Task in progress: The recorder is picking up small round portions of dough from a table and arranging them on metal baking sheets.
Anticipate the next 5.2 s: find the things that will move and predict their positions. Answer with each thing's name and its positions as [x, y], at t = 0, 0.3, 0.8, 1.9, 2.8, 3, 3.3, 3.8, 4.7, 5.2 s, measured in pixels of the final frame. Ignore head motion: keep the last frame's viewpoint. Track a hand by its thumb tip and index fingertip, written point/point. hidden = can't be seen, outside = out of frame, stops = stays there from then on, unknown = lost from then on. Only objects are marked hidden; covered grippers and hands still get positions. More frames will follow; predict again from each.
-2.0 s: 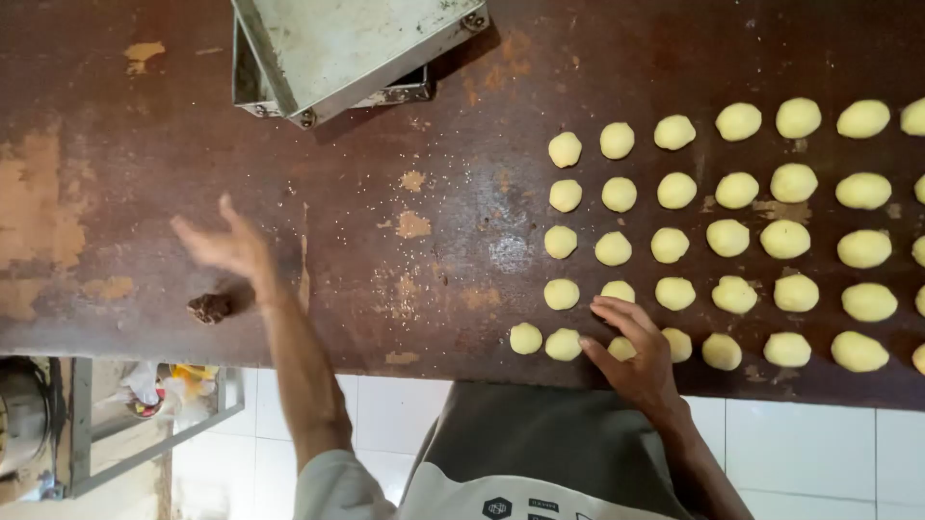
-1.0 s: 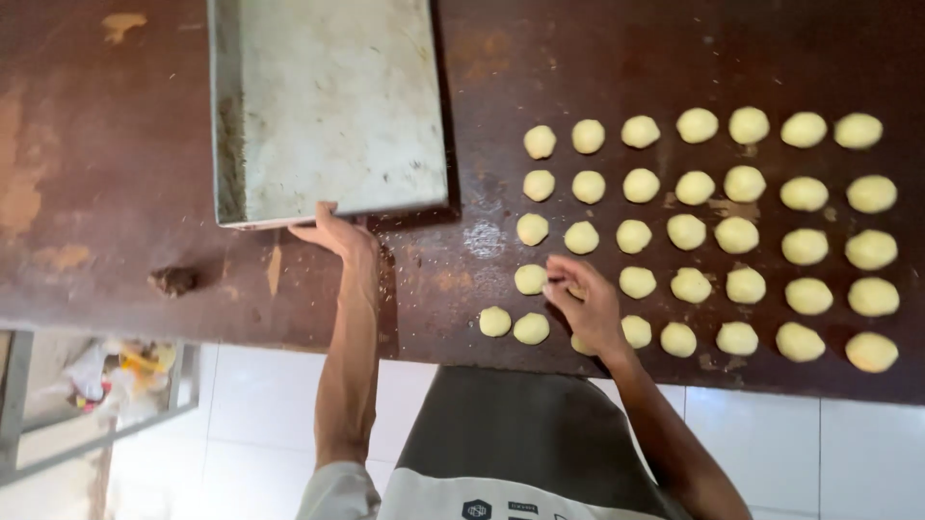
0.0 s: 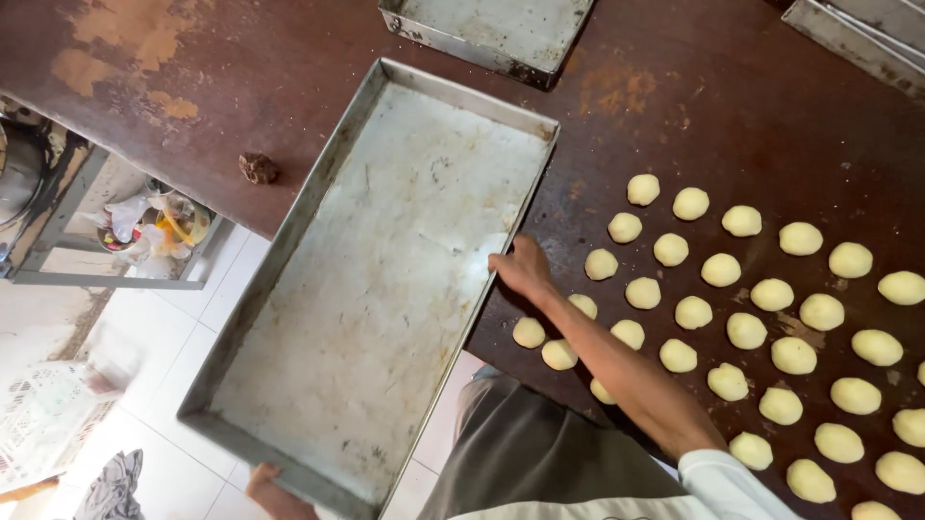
rectangular metal baking tray: [376, 282] [390, 257] [405, 261] stops
yellow dough ball: [529, 332] [529, 332] [504, 355] hidden [524, 167] stops
yellow dough ball: [643, 189] [643, 189] [643, 189] [643, 189] [464, 223] [469, 230] [480, 244] stops
yellow dough ball: [624, 227] [624, 227] [624, 227] [624, 227] [624, 227] [624, 227] [606, 244] [436, 288] [429, 307] [429, 307]
yellow dough ball: [601, 264] [601, 264] [601, 264] [601, 264] [601, 264] [601, 264] [601, 264] [601, 264] [601, 264] [445, 338]
left hand: [276, 467]/[269, 432] [275, 434]/[273, 404] [490, 390]/[518, 357] [557, 159]/[544, 105] [474, 238]/[470, 217] [521, 230]/[513, 190] [612, 269]/[633, 239] [452, 305]/[443, 283] [534, 261]/[534, 227] [453, 361]/[461, 323]
right hand: [491, 261]/[495, 256] [507, 261]/[518, 265] [620, 333]/[630, 304] [705, 461]/[720, 439] [672, 443]/[680, 414] [681, 463]/[692, 433] [691, 468]/[708, 442] [666, 441]/[671, 413] [646, 442]/[658, 416] [643, 433]/[650, 407]

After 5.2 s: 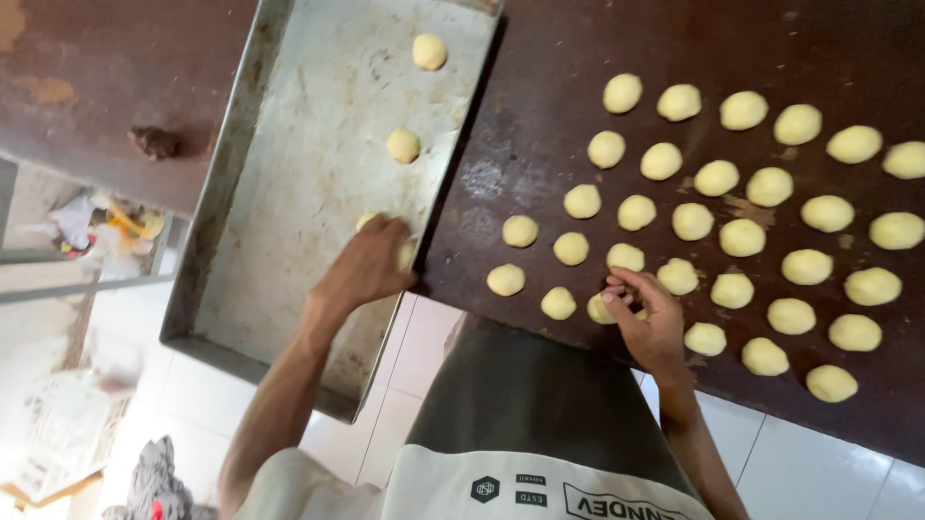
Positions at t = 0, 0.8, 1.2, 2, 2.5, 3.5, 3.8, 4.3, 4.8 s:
yellow dough ball: [403, 256] [371, 286] [357, 300] [357, 300] [361, 298] [374, 281] stops
yellow dough ball: [504, 279] [504, 279] [503, 288] [326, 365] [355, 357] stops
yellow dough ball: [519, 231] [519, 231] [519, 231] [519, 231] [519, 231] [406, 49] [387, 46] stops
yellow dough ball: [558, 303] [558, 303] [558, 303] [558, 303] [558, 303] [558, 303] [558, 303] [575, 297] [353, 39]
left hand: [407, 272]/[408, 233] [419, 277]/[405, 249] [505, 303]/[515, 279] [344, 377]/[327, 357] [373, 315]/[360, 278] [419, 68]/[407, 28] [398, 64]/[383, 29] [561, 331]/[591, 314] [367, 50]/[351, 18]
right hand: [604, 297]/[609, 272] [583, 300]/[587, 273] [608, 297]/[614, 273] [539, 295]/[536, 269] [549, 298]/[550, 272] [635, 302]/[647, 281] [625, 305]/[640, 282] [639, 291]/[654, 270] [631, 287]/[643, 266]

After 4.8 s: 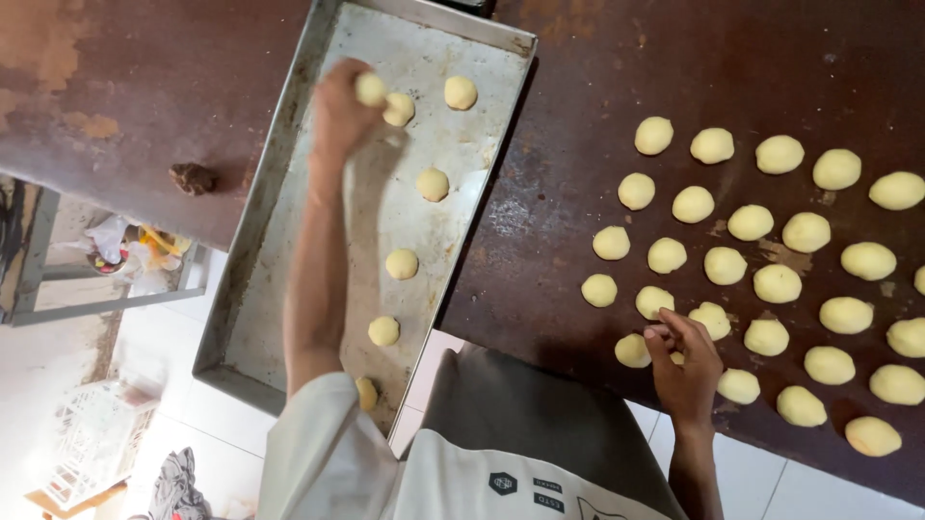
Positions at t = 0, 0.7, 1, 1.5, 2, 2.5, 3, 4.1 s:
yellow dough ball: [370, 88] [354, 50] stops
yellow dough ball: [611, 243] [611, 243] [616, 238] [343, 142] stops
yellow dough ball: [598, 290] [598, 290] [598, 290] [598, 290] [598, 290] [602, 277] [392, 186] [397, 181]
yellow dough ball: [655, 302] [655, 302] [655, 302] [655, 302] [655, 302] [655, 302] [655, 302] [378, 223]
left hand: [383, 99]/[368, 71] [496, 109]/[489, 70] [601, 256]/[636, 239] [354, 153]/[332, 117] [417, 150]/[392, 101] [592, 294]/[613, 268] [389, 197]/[391, 175] [373, 233]/[383, 209]
right hand: [648, 330]/[660, 310] [644, 326]/[658, 305] [633, 321]/[643, 299] [622, 324]/[627, 301] [618, 330]/[626, 308] [654, 338]/[666, 321] [658, 330]/[669, 312] [679, 341]/[688, 326]

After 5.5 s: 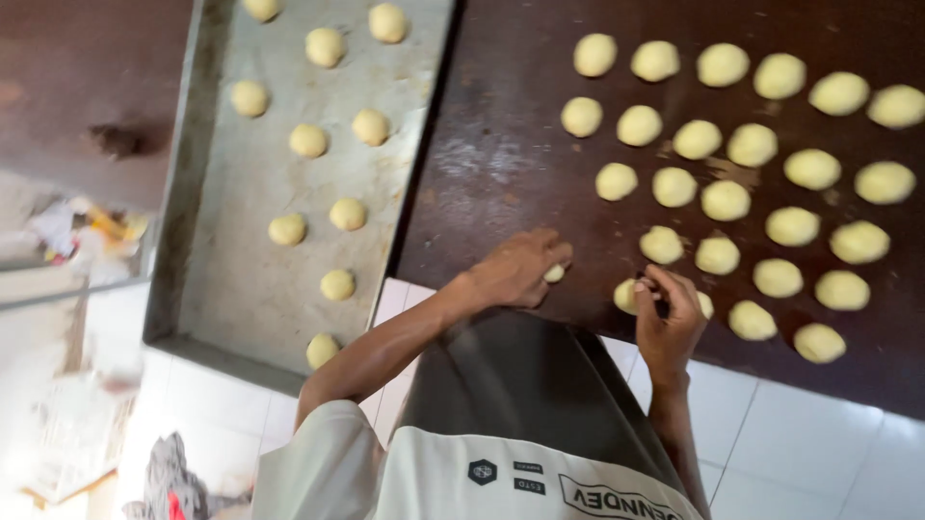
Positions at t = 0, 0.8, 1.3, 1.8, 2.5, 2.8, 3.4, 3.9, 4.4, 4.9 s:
yellow dough ball: [552, 272] [291, 307] [281, 301] stops
yellow dough ball: [581, 117] [581, 117] [588, 111] [559, 123] [239, 186] [229, 176] stops
yellow dough ball: [594, 55] [594, 55] [594, 55] [594, 55] [594, 55] [594, 55] [582, 56] [262, 207] [216, 245] [210, 238]
left hand: [541, 284]/[562, 266] [305, 320]/[279, 292] [576, 135]/[580, 93] [561, 142]/[558, 104] [260, 191]/[227, 171] [364, 99]/[324, 52] [594, 71]/[587, 16] [269, 221]/[261, 194] [249, 253]/[196, 232] [590, 183]/[609, 145]
right hand: [639, 283]/[649, 267] [570, 256]/[572, 239] [666, 293]/[683, 278] [756, 347]/[802, 376] [742, 339]/[789, 346] [706, 331]/[754, 347] [750, 340]/[777, 331] [689, 317]/[749, 335] [754, 337]/[794, 333] [737, 332]/[774, 330]

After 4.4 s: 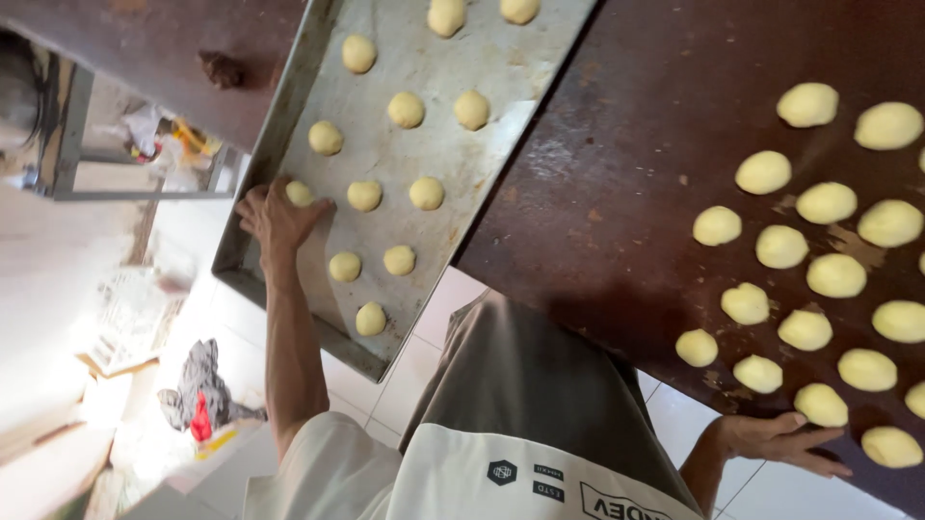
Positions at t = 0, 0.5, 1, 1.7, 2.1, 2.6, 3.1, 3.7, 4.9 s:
yellow dough ball: [344, 266] [344, 266] [344, 266] [344, 266] [344, 266] [345, 250] [362, 212] stops
yellow dough ball: [717, 225] [710, 217] [693, 234] [278, 232] [283, 236] [287, 228] stops
left hand: [328, 209]/[284, 177] [688, 228]/[721, 196] [681, 253]/[708, 219] [294, 232]/[269, 224] [304, 239]/[270, 227] [360, 272]/[347, 244] [355, 236]/[319, 199] outside unknown
right hand: [802, 421]/[848, 430] [791, 414]/[833, 423] [732, 365]/[785, 397] [795, 408]/[844, 417] [754, 375]/[795, 401] [786, 413]/[830, 423] [769, 394]/[821, 409] [755, 363]/[813, 387] [778, 400]/[816, 407]

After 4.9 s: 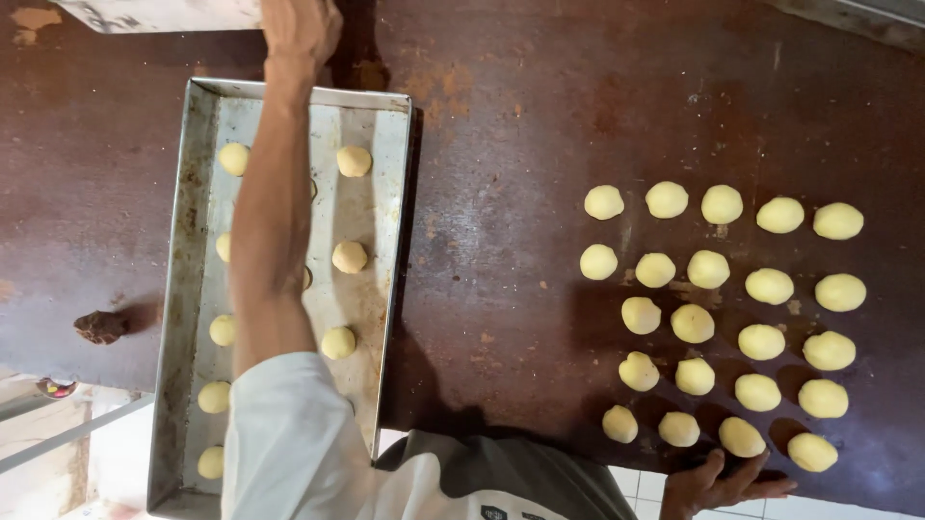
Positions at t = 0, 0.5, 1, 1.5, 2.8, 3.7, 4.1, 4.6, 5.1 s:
speckled metal baking tray: hidden [191, 121] [207, 276] [238, 341] [218, 369] stops
yellow dough ball: [598, 261] [598, 261] [598, 261] [598, 261] [562, 230] [364, 178] [347, 183] stops
yellow dough ball: [603, 202] [603, 202] [603, 202] [603, 202] [603, 202] [603, 202] [580, 191] [501, 204] [341, 272]
right hand: [725, 450]/[762, 440] [750, 438]/[828, 441] [436, 203]/[451, 167] [360, 251]/[379, 215] [668, 445]/[686, 425] [657, 448]/[674, 426] [690, 450]/[705, 437] [713, 457]/[727, 444] [656, 422]/[666, 407]

